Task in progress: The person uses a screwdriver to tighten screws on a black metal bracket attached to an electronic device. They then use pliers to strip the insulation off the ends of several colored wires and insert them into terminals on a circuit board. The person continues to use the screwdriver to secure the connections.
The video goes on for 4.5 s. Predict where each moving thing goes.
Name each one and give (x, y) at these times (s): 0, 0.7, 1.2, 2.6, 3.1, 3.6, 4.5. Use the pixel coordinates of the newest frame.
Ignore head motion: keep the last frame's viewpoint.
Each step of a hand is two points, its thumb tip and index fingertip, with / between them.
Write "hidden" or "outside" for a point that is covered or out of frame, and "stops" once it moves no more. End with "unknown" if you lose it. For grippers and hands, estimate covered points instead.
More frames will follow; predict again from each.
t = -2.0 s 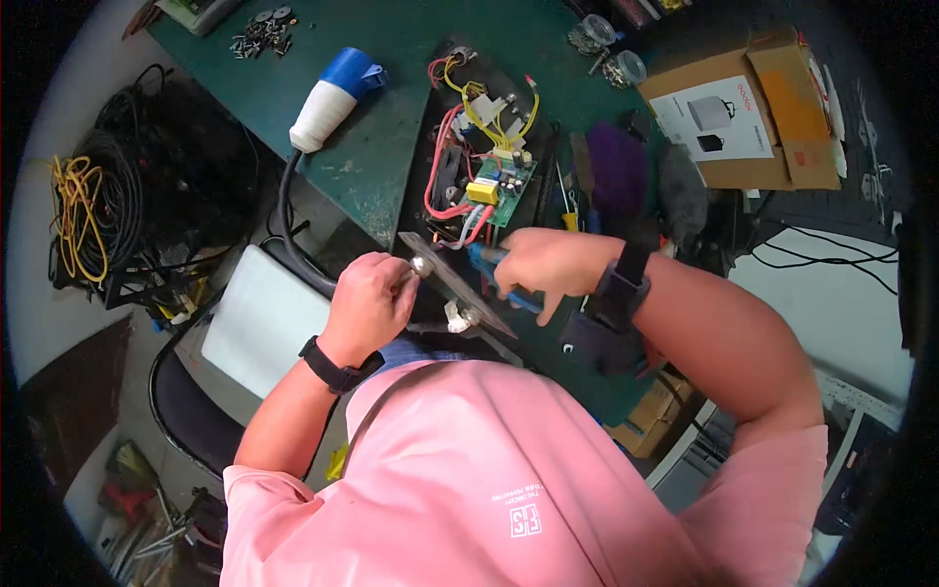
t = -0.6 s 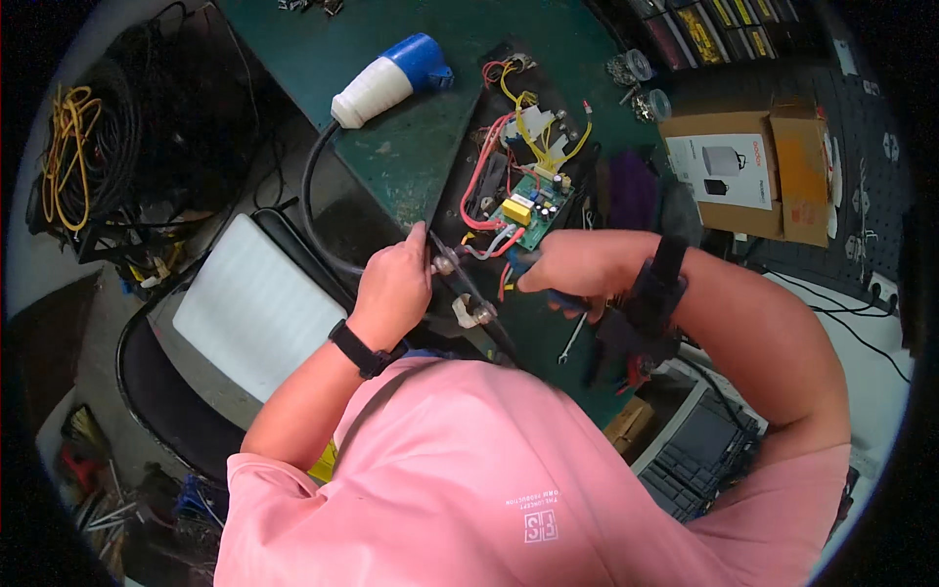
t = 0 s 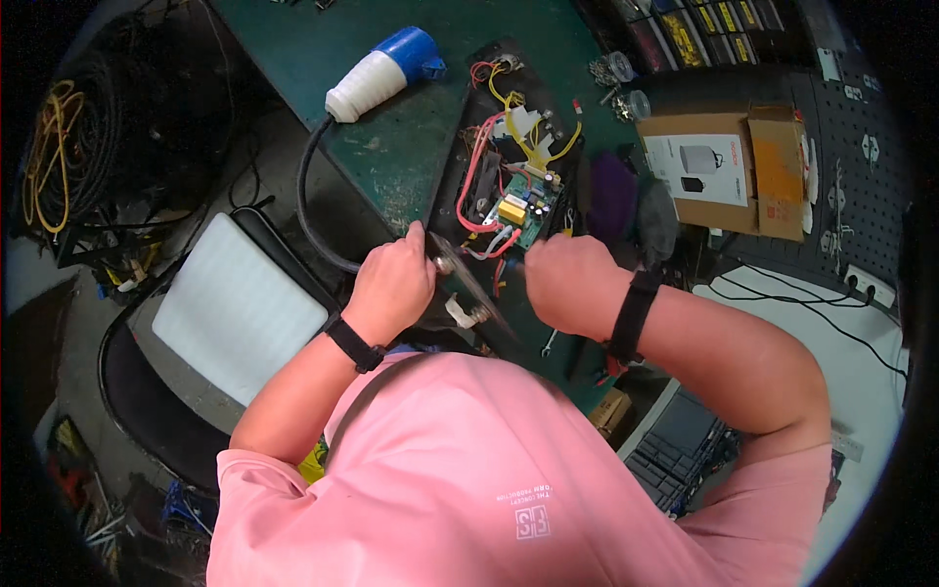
blue-handled pliers: (518, 266) (511, 263) (496, 250) (489, 262) (489, 260) (474, 252) (464, 252)
black metal chassis with circuit board and wires: (511, 200) (506, 193) (505, 186) (498, 188) (496, 184) (496, 180) (481, 179)
left hand: (422, 260)/(415, 226) (436, 282)/(422, 228) (432, 283)/(426, 227) (415, 281)/(416, 229) (406, 272)/(406, 220) (402, 265)/(402, 228) (395, 254)/(396, 241)
right hand: (543, 284)/(550, 273) (516, 290)/(514, 284) (517, 293)/(497, 273) (485, 274)/(482, 277) (495, 265)/(508, 276) (483, 274)/(475, 279) (473, 277)/(464, 282)

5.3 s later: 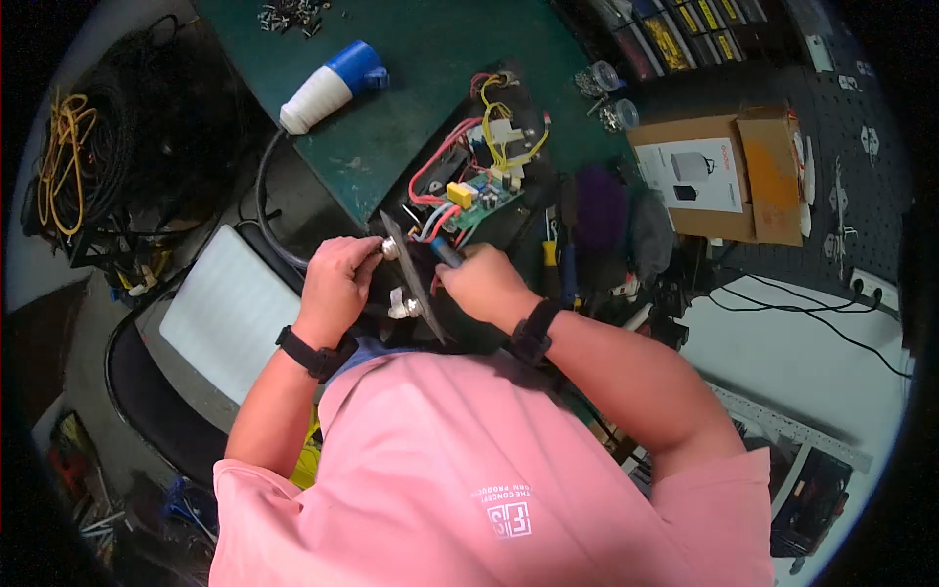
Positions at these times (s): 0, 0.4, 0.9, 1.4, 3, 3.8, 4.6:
blue-handled pliers: (448, 254) (438, 255) (431, 257) (445, 254) (450, 250) (452, 280) (445, 286)
black metal chassis with circuit board and wires: (468, 189) (469, 193) (471, 192) (483, 196) (493, 191) (480, 196) (465, 197)
left hand: (376, 260)/(379, 248) (372, 257)/(376, 244) (371, 250)/(375, 237) (388, 251)/(390, 237) (390, 245)/(395, 232) (383, 249)/(387, 234) (370, 247)/(374, 231)
right hand: (437, 269)/(456, 277) (438, 279)/(448, 290) (420, 283)/(424, 296) (438, 275)/(442, 282) (452, 315)/(451, 300) (453, 321)/(452, 324) (444, 327)/(441, 322)

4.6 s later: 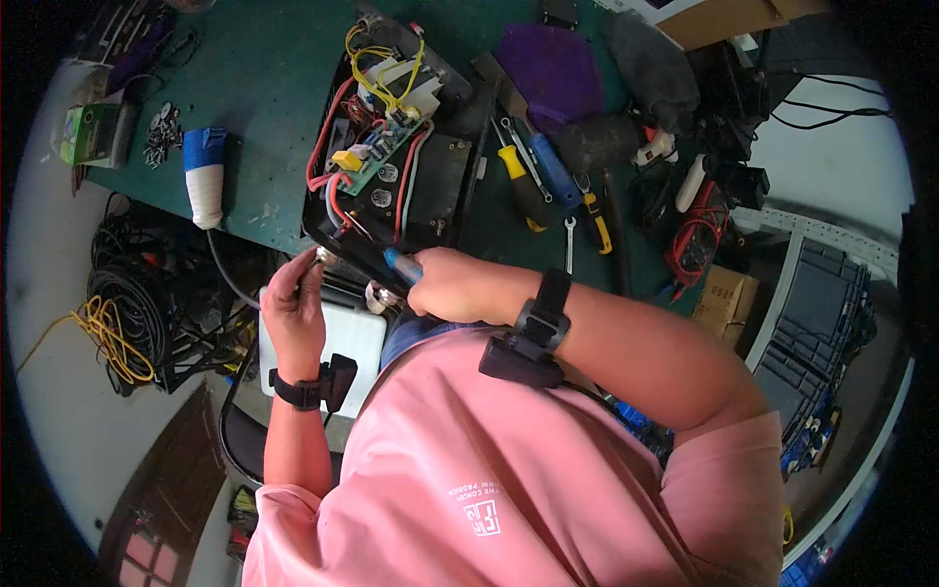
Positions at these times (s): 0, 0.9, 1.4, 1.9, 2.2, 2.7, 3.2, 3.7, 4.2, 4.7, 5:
blue-handled pliers: (402, 264) (402, 257) (400, 230) (408, 233) (400, 237) (401, 235) (404, 230) (396, 239) (392, 231) (391, 239) (391, 245)
black metal chassis with circuit board and wires: (381, 161) (380, 158) (380, 144) (379, 142) (382, 145) (380, 141) (376, 144) stops
left hand: (316, 269)/(312, 253) (315, 268)/(313, 255) (340, 264)/(337, 251) (334, 263)/(330, 251) (340, 264)/(336, 252) (337, 265)/(333, 251) (330, 263)/(327, 248) (318, 260)/(315, 247) (329, 264)/(326, 251) (331, 260)/(329, 246) (317, 259)/(315, 246)
right hand: (417, 308)/(419, 301) (405, 297)/(403, 293) (429, 257)/(436, 229) (415, 269)/(426, 267) (421, 260)/(429, 242) (426, 260)/(433, 235) (431, 274)/(446, 267) (396, 255)/(408, 278) (394, 262)/(416, 265) (417, 247)/(413, 211) (385, 268)/(401, 280)

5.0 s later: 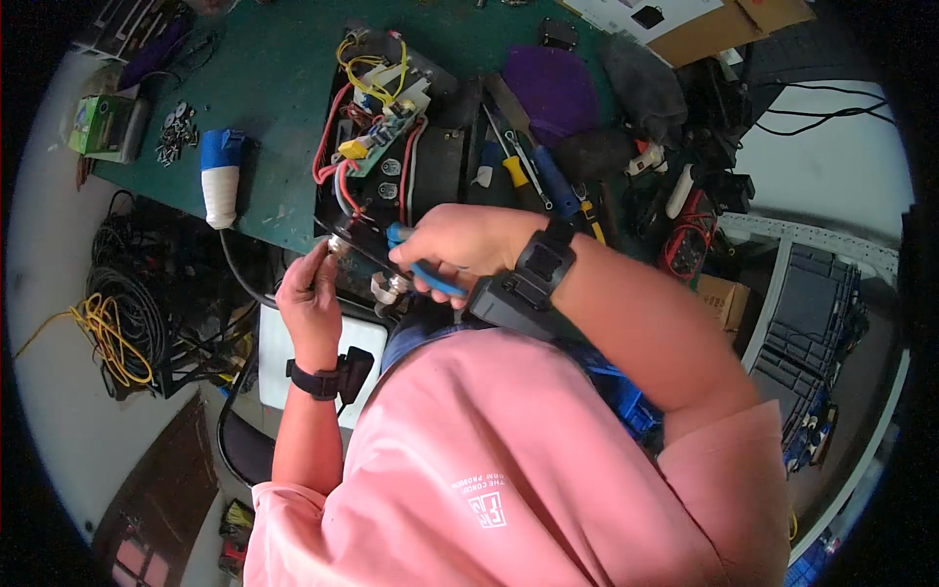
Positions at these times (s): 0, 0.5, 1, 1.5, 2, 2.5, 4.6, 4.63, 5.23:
blue-handled pliers: (402, 244) (406, 236) (405, 235) (396, 230) (392, 226) (388, 222) (398, 228) (397, 228) (389, 229)
black metal chassis with circuit board and wires: (384, 148) (385, 149) (386, 147) (380, 136) (352, 140) (350, 139) (349, 151) stops
blue and white industrial plug with cable: (222, 176) (222, 176) (222, 176) (222, 176) (222, 176) (222, 176) (222, 176) (222, 176) (206, 200)
left hand: (328, 259)/(326, 245) (335, 260)/(333, 248) (332, 260)/(330, 248) (319, 246)/(317, 235) (347, 246)/(343, 237) (323, 252)/(319, 244) (331, 263)/(328, 259) stops
right hand: (397, 265)/(411, 278) (432, 268)/(437, 263) (412, 272)/(421, 276) (390, 254)/(405, 264) (417, 217)/(421, 199) (383, 239)/(398, 253) (419, 254)/(425, 258) (418, 256)/(424, 258) (414, 240)/(418, 221)

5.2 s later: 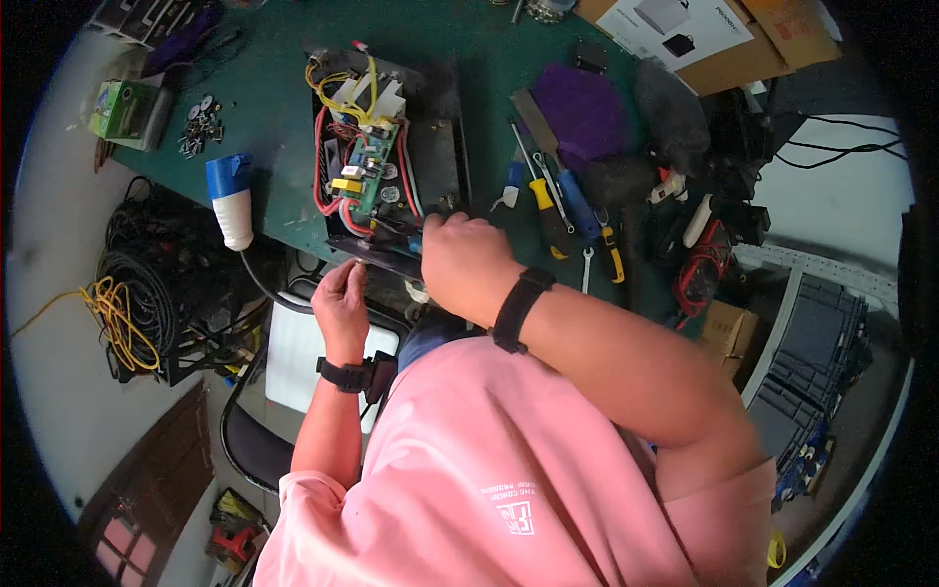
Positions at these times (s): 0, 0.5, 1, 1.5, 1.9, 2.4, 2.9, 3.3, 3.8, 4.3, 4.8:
blue-handled pliers: (415, 242) (417, 235) (425, 221) (415, 210) (411, 215) (407, 216) (418, 216) (423, 215) (419, 211) (419, 211) (395, 201)
blue and white industrial plug with cable: (232, 200) (229, 200) (232, 198) (234, 197) (245, 194) (361, 248) stops
left hand: (357, 267)/(358, 262) (359, 263)/(361, 258) (362, 263)/(363, 259) (360, 266)/(359, 260) (365, 271)/(364, 266) (447, 292)/(459, 278) (434, 285)/(438, 279) (491, 274)/(489, 260) (480, 234)/(470, 225) (468, 223)/(475, 213) (454, 240)/(451, 229)
right hand: (439, 255)/(444, 235) (444, 257)/(447, 237) (450, 237)/(463, 234) (437, 223)/(450, 217) (420, 237)/(442, 219) (413, 229)/(437, 208) (405, 222)/(435, 208) (410, 214)/(437, 201) (414, 215)/(433, 189) (414, 206)/(430, 201) (403, 219)/(438, 207)

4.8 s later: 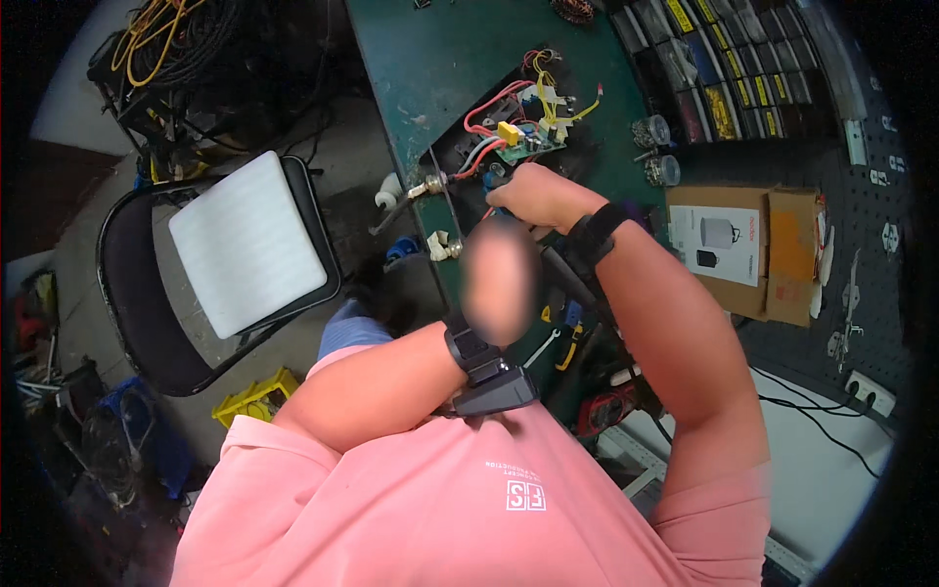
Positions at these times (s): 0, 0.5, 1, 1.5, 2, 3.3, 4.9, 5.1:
blue-handled pliers: (496, 182) (499, 194) (502, 199) (502, 207) (499, 198) (493, 199) stops
left hand: (519, 243)/(525, 235) (534, 252)/(535, 252) (510, 195)/(539, 223) (508, 195)/(530, 206) (509, 195)/(532, 216) (495, 198)/(518, 223) (399, 210)/(392, 209) (396, 205)/(388, 206)
right hand: (491, 198)/(514, 215) (509, 214)/(515, 222) (505, 219)/(510, 239) (513, 216)/(518, 229) (513, 232)/(517, 242) (489, 212)/(492, 235) (482, 225)/(486, 234) (483, 226)/(486, 231)

